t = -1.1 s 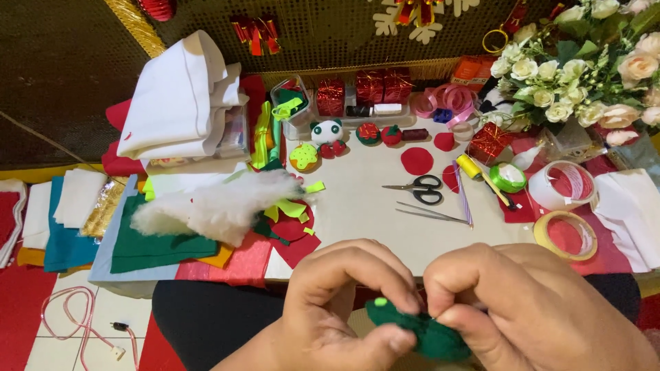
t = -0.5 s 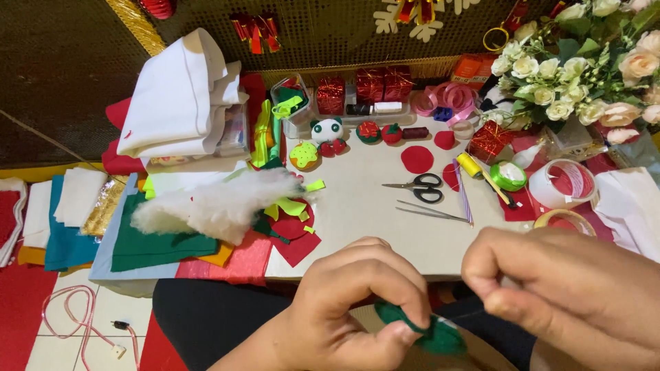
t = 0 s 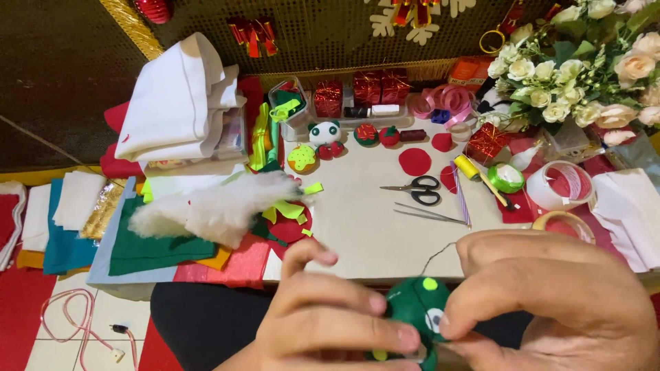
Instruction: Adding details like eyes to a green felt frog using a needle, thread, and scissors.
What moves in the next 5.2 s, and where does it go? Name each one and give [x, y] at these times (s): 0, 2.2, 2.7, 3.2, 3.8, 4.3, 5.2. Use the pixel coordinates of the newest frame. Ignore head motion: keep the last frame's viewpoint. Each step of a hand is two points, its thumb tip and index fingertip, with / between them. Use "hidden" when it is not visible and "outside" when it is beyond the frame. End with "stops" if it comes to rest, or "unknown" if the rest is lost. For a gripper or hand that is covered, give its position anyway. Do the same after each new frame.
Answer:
green felt frog: [416, 314] [416, 334] [407, 322] [389, 313] [386, 312] [386, 310] [379, 302]
sewing needle with dark thread: [435, 258] hidden hidden [431, 309] [423, 309] [420, 308] hidden
left hand: [392, 351]/[413, 361] [389, 359]/[390, 347] [386, 336]/[387, 338] [424, 337]/[375, 284] [424, 337]/[376, 283] [419, 335]/[374, 280] [417, 324]/[373, 277]

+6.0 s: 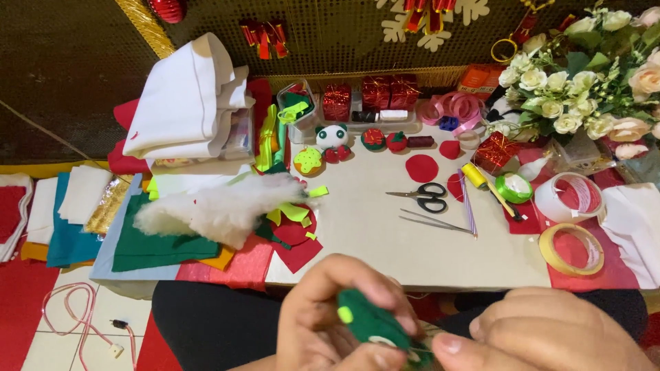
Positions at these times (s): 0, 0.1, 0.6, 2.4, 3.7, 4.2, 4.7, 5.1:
green felt frog: [377, 328] [388, 330] [387, 325] [433, 335] outside stops
sewing needle with dark thread: [423, 349] [428, 355] hidden [522, 273] hidden hidden hidden hidden
left hand: [399, 344]/[385, 301] [404, 355]/[397, 305] [401, 346]/[390, 298] [452, 355]/[443, 316] outside outside outside outside
right hand: [443, 359]/[427, 333] outside/[430, 329] [467, 337]/[441, 310] outside [514, 356]/[566, 334] unknown

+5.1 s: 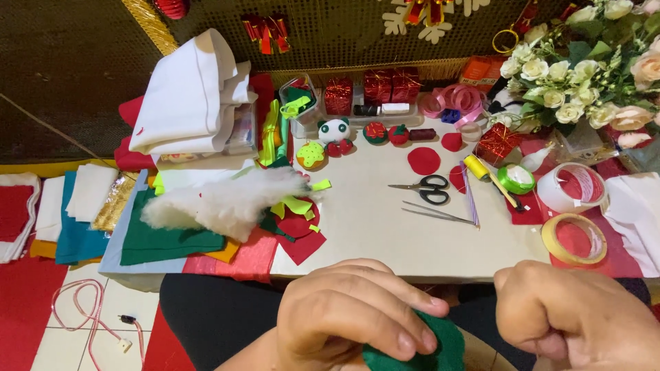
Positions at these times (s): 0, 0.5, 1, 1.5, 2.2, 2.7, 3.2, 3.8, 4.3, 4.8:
green felt frog: [431, 348] [381, 219] [394, 213] [376, 214] [362, 225] [398, 263] [426, 266] [409, 264] [430, 247] [413, 269]
black-handled scissors: [424, 188] [424, 188] [426, 174] [467, 138] [430, 159] [499, 19] [514, 7] [463, 174] [495, 150] [530, 157]
sewing needle with dark thread: hidden [410, 194] [413, 182] [416, 171] [428, 187] [439, 201] [431, 207] [369, 242] hidden hidden
left hand: outside/[405, 342] [387, 230]/[348, 204] [391, 227]/[377, 202] [375, 220]/[364, 206] [350, 224]/[365, 208] [390, 262]/[412, 236] [412, 268]/[409, 253] [384, 269]/[392, 237] [382, 282]/[406, 263] [357, 282]/[384, 277]
right hand: outside/[557, 353] [472, 160]/[447, 135] [434, 189]/[434, 176] [462, 190]/[475, 161] [433, 204]/[423, 181] [487, 148]/[514, 84] [437, 136]/[462, 85] [437, 238]/[430, 192] [461, 225]/[464, 172] [451, 239]/[500, 178]

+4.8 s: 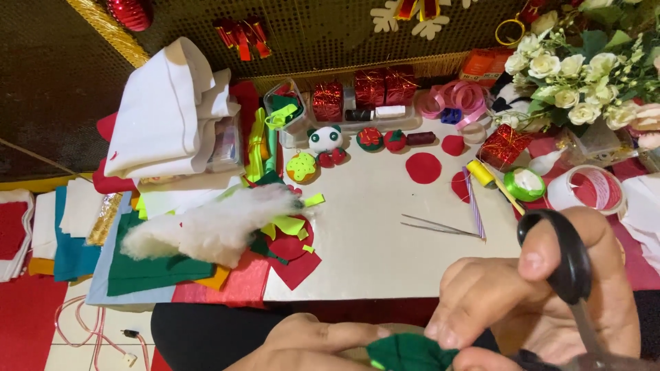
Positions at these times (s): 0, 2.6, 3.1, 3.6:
green felt frog: [410, 353] [362, 316] [359, 318] outside
left hand: outside/[376, 361] [356, 365]/outside [358, 366]/outside outside

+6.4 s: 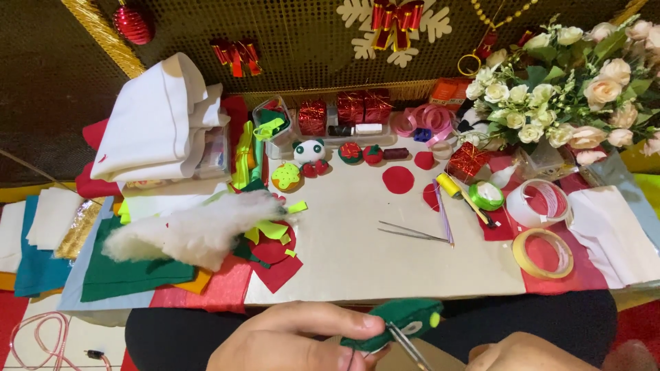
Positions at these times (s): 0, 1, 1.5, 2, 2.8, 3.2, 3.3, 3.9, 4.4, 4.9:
green felt frog: [400, 321] [399, 323] [394, 321] [390, 320] [395, 330] [391, 328] [392, 325] [406, 322] [414, 325] [400, 318]
black-handled scissors: hidden hidden hidden [419, 355] [429, 213] [432, 201] [449, 197] [484, 334] [477, 340] [486, 337]
sewing needle with dark thread: hidden hidden hidden hidden [330, 275] [330, 269] [330, 267] [363, 273] [359, 301] [357, 262]
left hand: [349, 369]/[376, 332] outside/[353, 359] outside/[359, 352] outside/[347, 358] [379, 344]/[349, 287] [380, 337]/[347, 279] [379, 335]/[347, 276] [387, 315]/[367, 259] [400, 331]/[379, 315] [400, 328]/[375, 274]

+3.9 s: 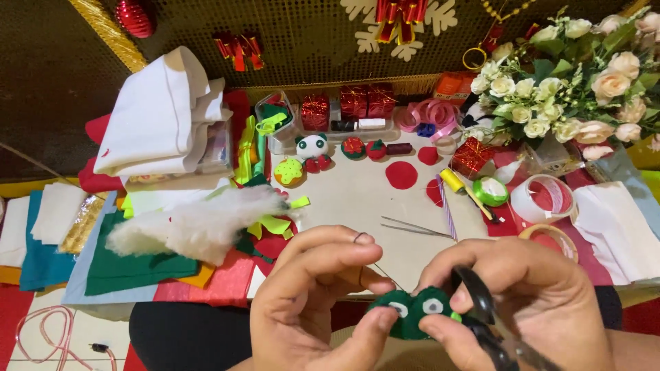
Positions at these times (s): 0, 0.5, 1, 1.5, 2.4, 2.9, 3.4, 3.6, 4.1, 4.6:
green felt frog: [415, 312] [422, 314] [409, 307] [383, 292] [387, 319] [392, 322] [382, 305] [383, 305] [385, 318] [402, 353]
black-handled scissors: [493, 325] [487, 331] [496, 328] [484, 325] [537, 328] [493, 259] [509, 297] [514, 309] [531, 226] [419, 220]
sewing needle with dark thread: [371, 263] [367, 290] [365, 251] [355, 255] [367, 272] [366, 257] [373, 255] [374, 256] [369, 259] [379, 279]
left hand: [396, 305]/[375, 249] [409, 321]/[389, 304] [409, 317]/[383, 263] [385, 293]/[381, 262] [388, 332]/[395, 285] [397, 317]/[382, 249] [389, 307]/[386, 251] [387, 307]/[386, 254] [391, 318]/[377, 249] [406, 357]/[405, 267]
right hand: [429, 320]/[458, 300] [428, 318]/[463, 310] [443, 333]/[465, 295] [426, 311]/[418, 283] [465, 337]/[461, 332] [465, 310]/[501, 257] unknown

